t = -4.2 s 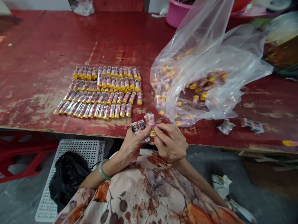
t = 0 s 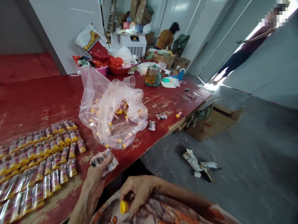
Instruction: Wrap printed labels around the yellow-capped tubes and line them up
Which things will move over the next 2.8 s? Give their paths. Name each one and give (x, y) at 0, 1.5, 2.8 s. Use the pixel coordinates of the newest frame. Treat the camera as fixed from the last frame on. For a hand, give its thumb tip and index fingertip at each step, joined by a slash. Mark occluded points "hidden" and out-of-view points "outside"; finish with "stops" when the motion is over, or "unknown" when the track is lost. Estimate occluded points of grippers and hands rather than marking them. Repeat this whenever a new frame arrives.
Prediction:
stack of printed labels: hidden (103, 165) (91, 182)
yellow-capped tube: (126, 204) (130, 159) (104, 171)
right hand: (129, 223)/(124, 208) (128, 161)/(131, 154) (109, 179)/(109, 168)

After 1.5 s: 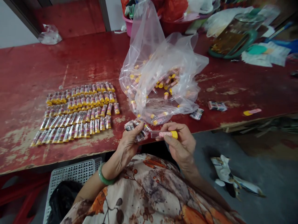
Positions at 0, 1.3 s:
stack of printed labels: (135, 129) (125, 138)
yellow-capped tube: (168, 134) (138, 135)
left hand: (145, 122)/(142, 123) (138, 136)/(137, 132)
right hand: (165, 136)/(171, 131) (141, 143)/(144, 134)

